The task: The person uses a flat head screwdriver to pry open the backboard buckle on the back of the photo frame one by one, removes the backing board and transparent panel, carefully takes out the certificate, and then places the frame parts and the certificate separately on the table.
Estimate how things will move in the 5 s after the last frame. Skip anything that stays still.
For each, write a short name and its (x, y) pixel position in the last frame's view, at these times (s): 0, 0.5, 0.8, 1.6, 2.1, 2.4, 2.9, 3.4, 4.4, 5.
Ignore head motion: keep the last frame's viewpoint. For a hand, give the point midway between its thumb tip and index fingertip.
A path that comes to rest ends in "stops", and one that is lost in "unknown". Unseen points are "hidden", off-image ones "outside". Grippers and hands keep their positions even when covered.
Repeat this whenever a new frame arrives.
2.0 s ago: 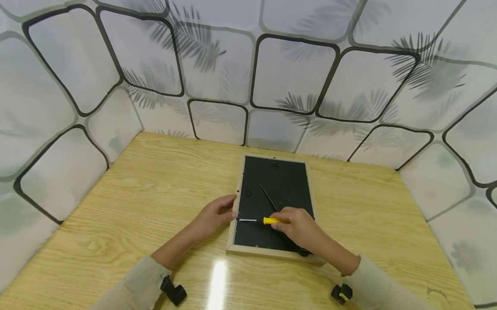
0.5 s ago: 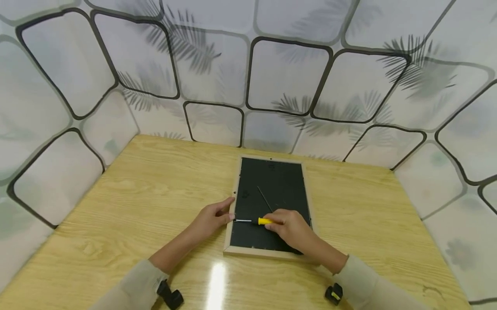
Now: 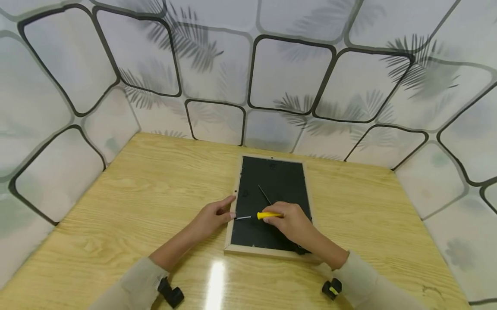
yellow-handled screwdriver: (260, 215) (259, 215) (257, 214) (252, 207) (247, 204) (243, 203) (240, 200) (241, 200) (271, 204) (275, 201)
right hand: (263, 218) (261, 217) (260, 216) (252, 208) (244, 206) (241, 205) (237, 203) (239, 203) (275, 201) (281, 199)

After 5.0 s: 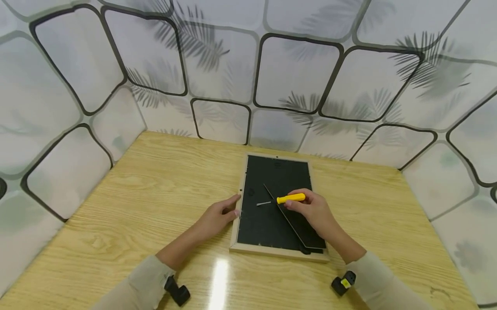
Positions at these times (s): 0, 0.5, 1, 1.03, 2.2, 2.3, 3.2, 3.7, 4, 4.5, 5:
yellow-handled screwdriver: (280, 201) (283, 193) (280, 184) (280, 184) (277, 172) (275, 172) (269, 172) stops
right hand: (287, 199) (288, 191) (286, 182) (286, 181) (281, 170) (279, 170) (276, 171) (275, 173) (274, 174) stops

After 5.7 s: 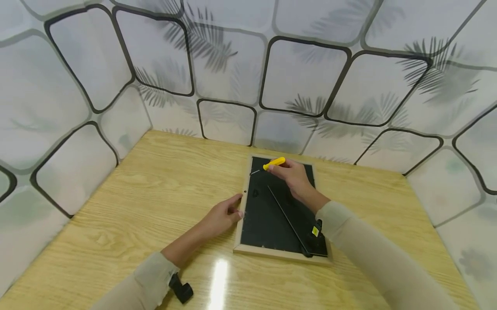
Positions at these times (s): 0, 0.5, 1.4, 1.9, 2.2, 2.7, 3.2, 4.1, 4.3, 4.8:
yellow-handled screwdriver: (266, 166) (263, 161) (255, 156) (255, 155) (260, 158) (268, 166) (276, 174) (297, 179) stops
right hand: (270, 163) (264, 158) (253, 155) (253, 154) (257, 156) (272, 163) (282, 173) (303, 180) stops

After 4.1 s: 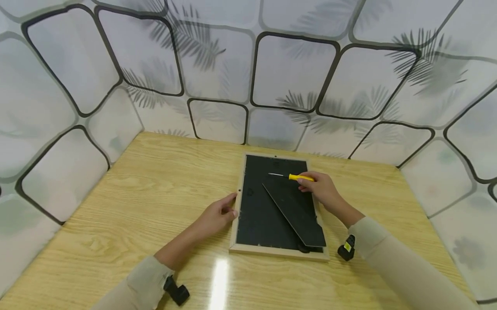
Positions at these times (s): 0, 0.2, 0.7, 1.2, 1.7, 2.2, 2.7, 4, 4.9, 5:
yellow-handled screwdriver: (291, 177) (292, 177) (292, 179) (292, 179) (292, 179) (292, 179) (292, 177) (315, 204) (312, 185) (318, 185)
left hand: (238, 202) (238, 202) (238, 201) (238, 201) (238, 201) (238, 201) (239, 206) (248, 170) (237, 190) (236, 187)
right hand: (297, 177) (298, 178) (298, 180) (298, 180) (298, 180) (298, 180) (298, 178) (323, 205) (320, 186) (325, 186)

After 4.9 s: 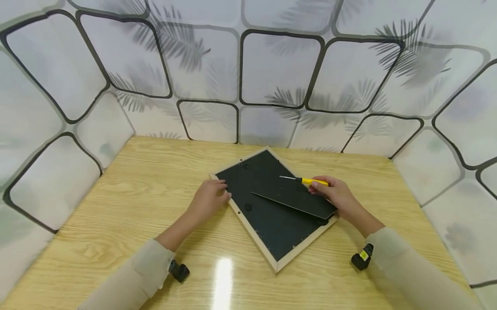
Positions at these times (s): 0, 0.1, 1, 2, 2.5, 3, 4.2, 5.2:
yellow-handled screwdriver: (304, 181) (310, 180) (325, 188) (344, 177) (324, 192) (312, 177) (314, 178) (254, 186)
left hand: (230, 189) (229, 187) (226, 175) (231, 179) (230, 180) (219, 198) (223, 187) (224, 190)
right hand: (312, 181) (317, 181) (332, 189) (346, 182) (329, 194) (318, 178) (319, 178) (261, 186)

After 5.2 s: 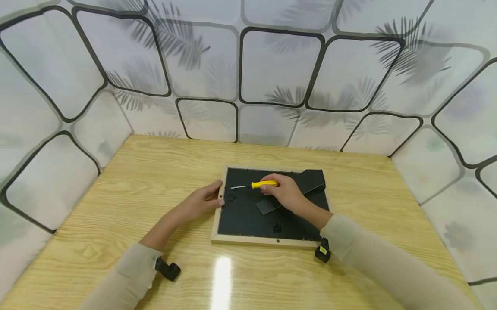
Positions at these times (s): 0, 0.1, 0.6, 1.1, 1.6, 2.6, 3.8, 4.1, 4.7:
yellow-handled screwdriver: (254, 185) (254, 185) (250, 187) (250, 188) (248, 189) (243, 180) (225, 171) (223, 170) (232, 171)
right hand: (261, 185) (260, 185) (257, 187) (255, 188) (253, 189) (247, 177) (223, 167) (222, 165) (232, 167)

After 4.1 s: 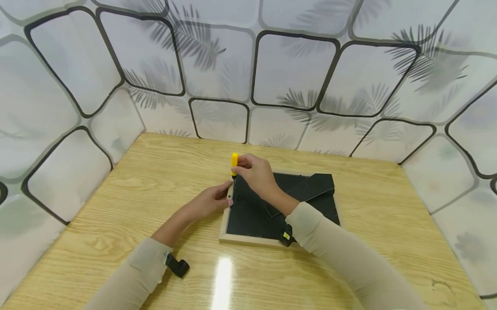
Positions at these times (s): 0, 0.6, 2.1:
yellow-handled screwdriver: (234, 171) (242, 171) (291, 199)
right hand: (233, 165) (243, 167) (301, 200)

